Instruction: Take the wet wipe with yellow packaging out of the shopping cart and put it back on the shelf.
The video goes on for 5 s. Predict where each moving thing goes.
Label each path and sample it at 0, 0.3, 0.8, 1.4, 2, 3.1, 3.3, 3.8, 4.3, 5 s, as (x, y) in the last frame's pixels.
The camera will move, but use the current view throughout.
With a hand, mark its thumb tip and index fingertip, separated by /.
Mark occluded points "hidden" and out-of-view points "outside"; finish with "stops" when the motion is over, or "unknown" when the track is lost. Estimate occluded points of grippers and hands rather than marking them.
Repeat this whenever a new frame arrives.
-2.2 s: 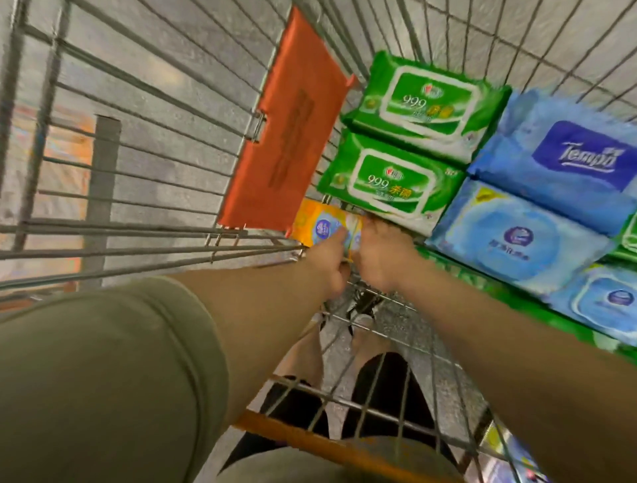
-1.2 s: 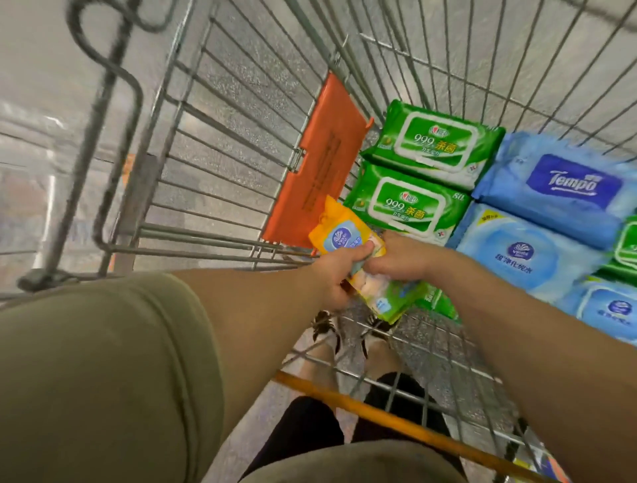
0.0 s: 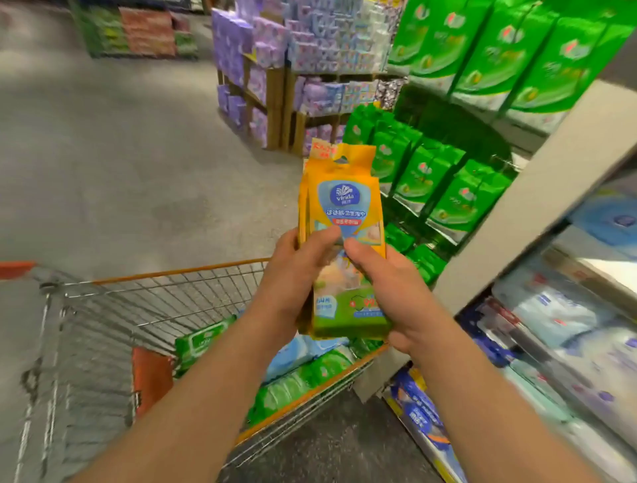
yellow wet wipe pack: (345, 244) (591, 302) hidden hidden hidden hidden hidden hidden hidden hidden
yellow wet wipe pack: (304, 234) (546, 272) hidden hidden hidden hidden hidden hidden hidden hidden
left hand: (341, 234)/(329, 231) (591, 289)/(527, 269) unknown
right hand: (345, 246)/(335, 242) (603, 302)/(548, 281) unknown

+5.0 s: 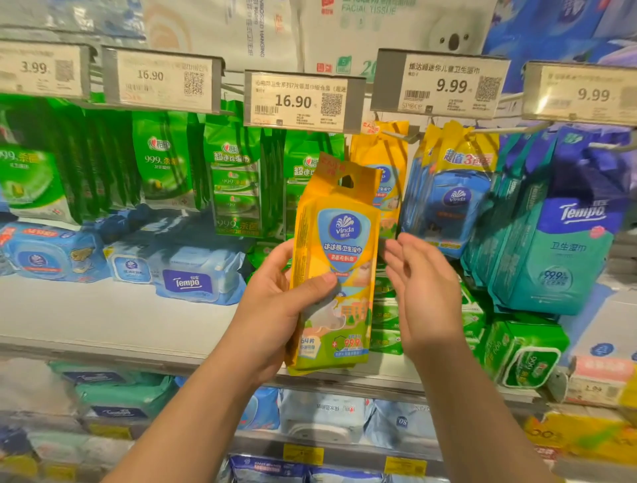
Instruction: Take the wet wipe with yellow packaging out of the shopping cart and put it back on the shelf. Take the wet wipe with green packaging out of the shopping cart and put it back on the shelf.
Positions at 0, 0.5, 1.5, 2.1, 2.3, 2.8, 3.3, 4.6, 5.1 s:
yellow wet wipe pack: (335, 267) (378, 263) (401, 233) (392, 208) (383, 199) (383, 194) (383, 196) hidden hidden
left hand: (335, 285)/(329, 248) (368, 278)/(359, 239) (387, 260)/(356, 207) (367, 257)/(358, 231) (371, 248)/(355, 217) (374, 247)/(348, 220) (345, 281)/(317, 256) unknown
right hand: (400, 246)/(397, 234) (394, 282)/(375, 282) (422, 249)/(397, 252) (396, 232)/(393, 230) (392, 217)/(390, 222) (384, 229)/(382, 235) (354, 286)/(376, 269) outside outside

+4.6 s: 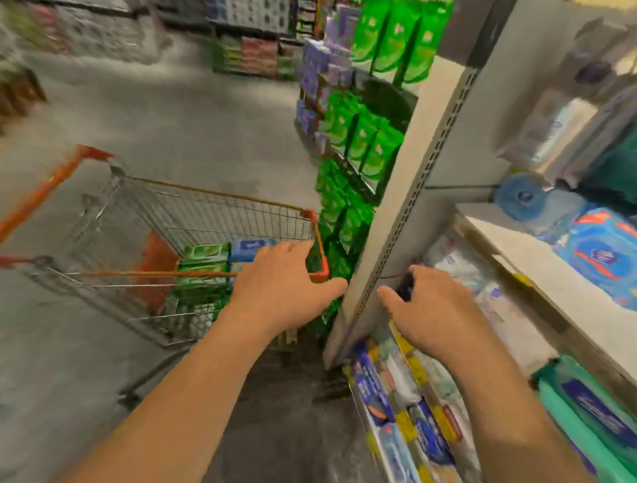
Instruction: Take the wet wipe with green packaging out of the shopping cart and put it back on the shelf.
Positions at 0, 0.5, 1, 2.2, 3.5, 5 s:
tall green mini wipe multipack: hidden (242, 306) (242, 306) (242, 306) (221, 306) (253, 121)
left hand: (349, 274)/(314, 233) (263, 227)/(240, 211) (248, 213)/(224, 209) (227, 286)/(223, 295) (214, 301)/(214, 297) (242, 102)/(256, 116)
right hand: (377, 284)/(404, 286) (290, 227)/(307, 225) (274, 203)/(281, 204) (249, 283)/(249, 284) (224, 302)/(226, 297) (244, 111)/(252, 115)

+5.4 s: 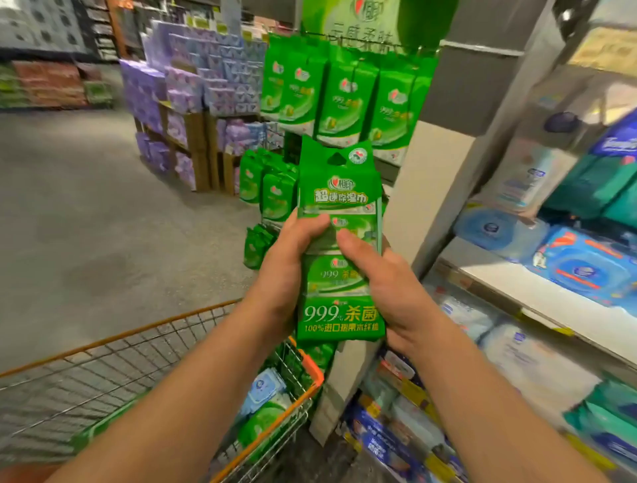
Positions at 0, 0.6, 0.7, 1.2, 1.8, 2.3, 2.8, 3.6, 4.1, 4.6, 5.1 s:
tall green mini wipe multipack: (340, 241) outside outside hidden outside hidden hidden outside outside hidden hidden
left hand: (332, 222)/(337, 221) outside outside outside outside outside outside outside outside outside outside
right hand: (333, 240)/(329, 228) outside outside outside outside outside outside outside outside outside outside

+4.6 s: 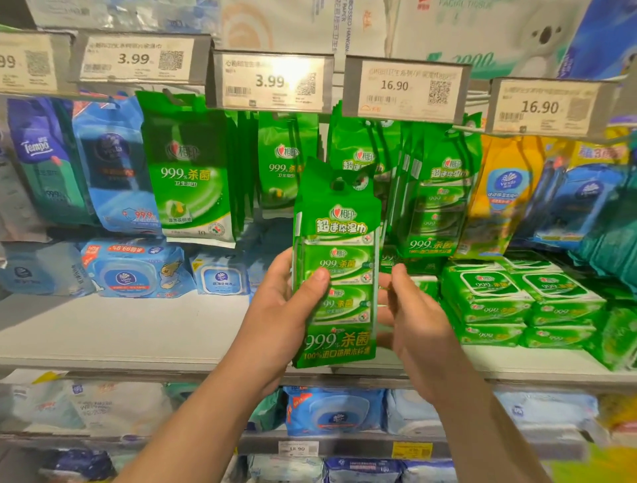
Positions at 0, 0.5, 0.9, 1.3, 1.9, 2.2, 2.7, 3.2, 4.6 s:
tall green mini wipe multipack: (338, 264) (368, 257) (380, 207) (385, 203) (369, 195) (369, 194) (368, 199) (369, 189) hidden
left hand: (327, 279)/(327, 252) (362, 299)/(353, 253) (367, 271)/(356, 215) (380, 248)/(371, 211) (356, 214)/(355, 201) (353, 216)/(354, 222) (349, 249)/(338, 227) (317, 326)/(276, 291) unknown
right hand: (392, 263)/(358, 276) (391, 289)/(369, 289) (399, 234)/(376, 227) (403, 218)/(381, 217) (370, 213)/(367, 220) (367, 215)/(372, 226) (370, 237)/(370, 248) (330, 323)/(343, 303) unknown

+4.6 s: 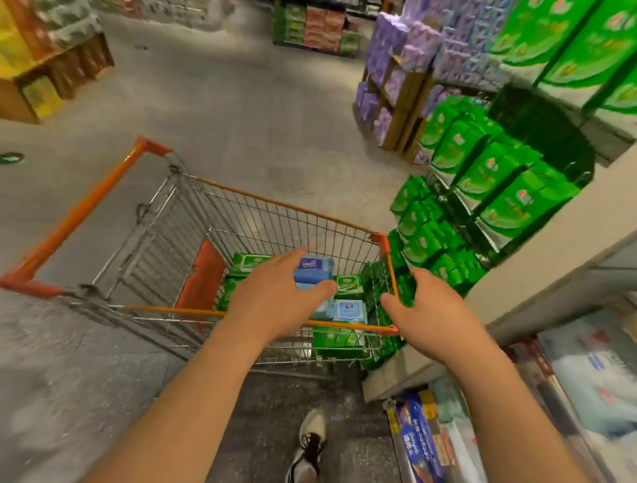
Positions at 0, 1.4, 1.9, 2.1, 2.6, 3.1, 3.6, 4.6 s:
bunch of flat green wet wipe packs: (339, 342) (339, 342) (336, 341) (335, 343) (326, 338) (309, 315) (321, 221) (455, 156)
left hand: (336, 278)/(305, 240) (324, 314)/(316, 324) (335, 325)/(331, 333) (333, 328)/(334, 332) (324, 326)/(327, 330) (308, 301)/(311, 305) (296, 199)/(309, 216) (458, 153)/(469, 170)
right hand: (381, 292)/(408, 277) (341, 301)/(341, 302) (331, 319)/(350, 330) (330, 320)/(346, 335) (323, 308)/(327, 330) (313, 291)/(309, 304) (334, 209)/(327, 216) (450, 123)/(467, 144)

